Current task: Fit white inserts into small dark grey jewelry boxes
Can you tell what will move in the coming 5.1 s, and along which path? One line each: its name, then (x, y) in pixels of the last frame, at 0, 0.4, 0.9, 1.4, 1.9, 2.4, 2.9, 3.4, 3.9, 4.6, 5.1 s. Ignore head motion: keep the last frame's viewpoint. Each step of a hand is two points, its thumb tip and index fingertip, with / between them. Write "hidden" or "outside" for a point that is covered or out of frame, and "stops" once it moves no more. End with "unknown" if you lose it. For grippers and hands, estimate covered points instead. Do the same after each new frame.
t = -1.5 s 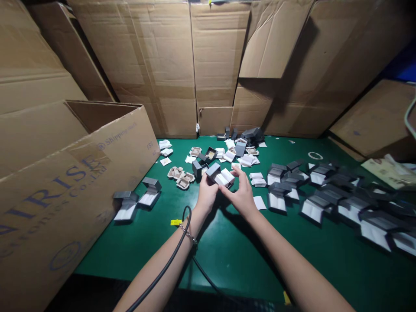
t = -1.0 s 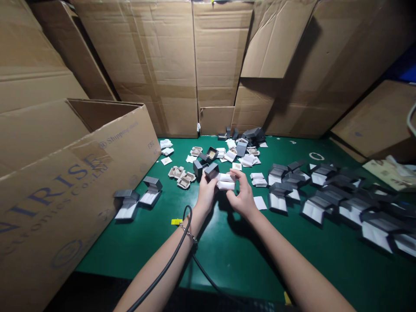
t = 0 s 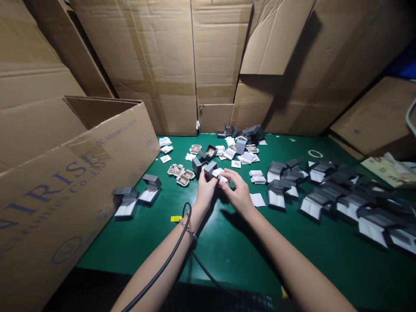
dark grey hinged jewelry box: (211, 172) (214, 172) (217, 172) (221, 172) (223, 173) (221, 173) (222, 173) (221, 172) (222, 171) (219, 170) (217, 169)
white padded insert: (220, 176) (224, 176) (230, 177) (228, 182) (229, 183) (227, 184) (228, 184) (228, 183) (229, 183) (218, 182) (222, 176)
right hand: (221, 182)/(219, 177) (222, 178)/(225, 179) (226, 179)/(229, 169) (224, 184)/(223, 174) (225, 184)/(224, 175) (222, 185)/(223, 177) (222, 185)/(223, 176) (222, 183)/(222, 179) (223, 182)/(224, 178) (221, 182)/(219, 177) (227, 174)/(231, 176)

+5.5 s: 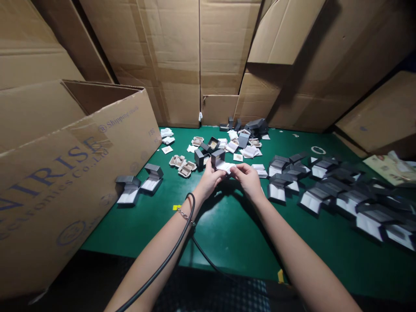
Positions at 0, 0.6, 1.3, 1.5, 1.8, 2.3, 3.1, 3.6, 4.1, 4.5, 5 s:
white padded insert: (225, 167) (224, 170) (222, 171) (223, 171) (223, 170) (223, 169) (220, 171) (219, 174) (219, 174) (221, 174) (222, 170)
left hand: (226, 174)/(220, 156) (223, 176)/(219, 160) (221, 179)/(220, 159) (221, 177)/(218, 158) (224, 177)/(216, 156) (222, 178)/(217, 156) (220, 180)/(217, 158) (220, 171)/(217, 161) (221, 172)/(216, 160) unknown
right hand: (230, 167)/(232, 170) (228, 171)/(229, 168) (227, 173)/(225, 172) (226, 174)/(225, 171) (227, 174)/(226, 171) (230, 169)/(227, 168) (227, 174)/(223, 174) (226, 179)/(218, 175) (222, 179)/(217, 176) (222, 178)/(219, 177) (228, 171)/(225, 169)

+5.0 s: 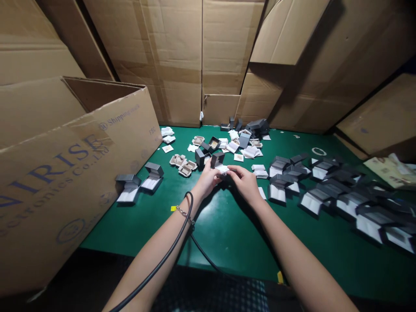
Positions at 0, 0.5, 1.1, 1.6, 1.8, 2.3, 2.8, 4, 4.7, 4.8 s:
dark grey hinged jewelry box: (218, 163) (219, 162) (218, 162) (217, 160) (218, 160) (219, 161) (217, 162) (221, 173) stops
left hand: (223, 174)/(220, 157) (225, 173)/(219, 157) (224, 175)/(218, 158) (222, 174)/(216, 154) (222, 173)/(215, 154) (223, 174)/(217, 153) (222, 176)/(219, 158) (220, 179)/(221, 170) unknown
right hand: (228, 171)/(225, 169) (230, 170)/(228, 167) (228, 171)/(227, 168) (227, 172)/(227, 164) (227, 171)/(227, 165) (231, 166)/(228, 165) (229, 169)/(227, 168) (225, 179)/(218, 177) stops

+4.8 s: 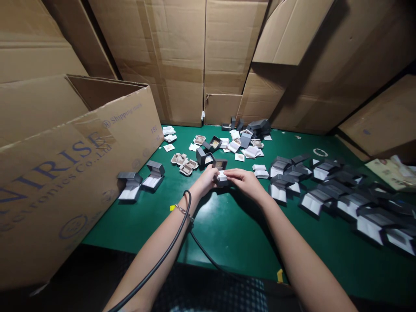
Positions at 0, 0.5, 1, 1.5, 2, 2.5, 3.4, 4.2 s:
dark grey hinged jewelry box: (221, 172) (218, 165) (222, 161) (222, 160) (221, 159) (224, 162) (222, 165) (227, 169)
white padded insert: (222, 177) (224, 170) (228, 169) (228, 170) (227, 169) (230, 172) (227, 175) hidden
left hand: (220, 176)/(220, 168) (222, 169)/(219, 155) (222, 168)/(218, 153) (223, 168)/(218, 154) (221, 167)/(217, 153) (229, 170)/(222, 155) (228, 171)/(221, 159) (232, 168)/(229, 171)
right hand: (228, 178)/(222, 176) (225, 175)/(225, 173) (226, 173)/(228, 168) (227, 173)/(229, 169) (224, 173)/(228, 164) (231, 165)/(225, 165) (228, 168)/(230, 161) (233, 169)/(232, 166)

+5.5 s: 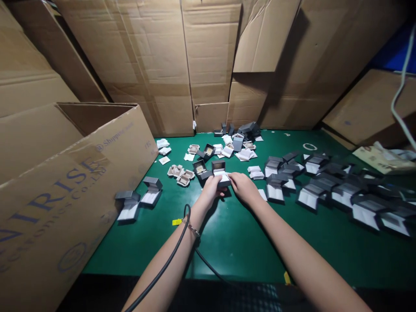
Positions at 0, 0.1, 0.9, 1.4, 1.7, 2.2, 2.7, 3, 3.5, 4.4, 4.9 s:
dark grey hinged jewelry box: (221, 175) (221, 175) (226, 176) (228, 178) (228, 178) (232, 180) (229, 177) (231, 177) (238, 184) (270, 218) (341, 222)
white padded insert: (222, 177) (222, 177) (226, 178) (230, 183) (230, 184) (234, 186) (231, 182) (233, 183) (238, 189) (269, 223) (338, 226)
flat white lid liner: (262, 195) (262, 195) (241, 168) (232, 175) (231, 176) (233, 176) (230, 173) (232, 172) (239, 177) hidden hidden
left hand: (222, 176)/(223, 177) (222, 176)/(223, 177) (228, 179)/(229, 179) (232, 182)/(231, 181) (232, 183)/(229, 182) (233, 188)/(231, 186) (232, 182)/(229, 181) (234, 186)/(233, 183) (237, 191)/(237, 189) (225, 173)/(231, 177) (233, 186)/(236, 186)
right hand: (231, 180)/(226, 178) (233, 177)/(228, 176) (242, 169)/(242, 165) (235, 173)/(234, 170) (235, 175)/(235, 168) (235, 173)/(242, 173) (234, 174)/(236, 178) (236, 173)/(237, 177) (239, 177)/(235, 175) (275, 206)/(264, 195) (351, 213)/(343, 207)

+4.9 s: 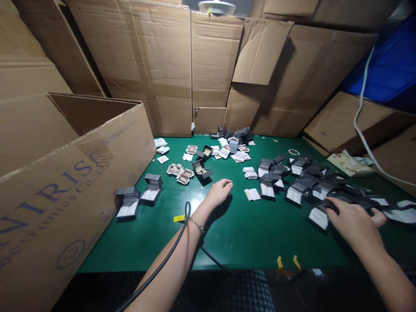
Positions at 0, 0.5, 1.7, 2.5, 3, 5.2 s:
dark grey hinged jewelry box: (321, 215) (322, 205) hidden hidden hidden (322, 202)
white padded insert: (318, 218) (317, 209) hidden hidden hidden (318, 206)
empty grey jewelry box: (233, 146) (233, 146) (220, 163) (222, 165) (222, 165) hidden
bunch of dark grey jewelry boxes: (244, 135) (244, 135) (244, 135) (242, 135) (240, 134) (166, 192)
left hand: (231, 184)/(233, 184) (230, 185)/(234, 184) (230, 186)/(233, 183) (231, 187)/(233, 192) (231, 187)/(234, 191) (224, 184)/(223, 184)
right hand: (329, 207)/(322, 202) (328, 195)/(342, 178) (225, 158)/(225, 157) (237, 134)/(251, 126) (230, 133)/(244, 128) (200, 164)/(193, 161)

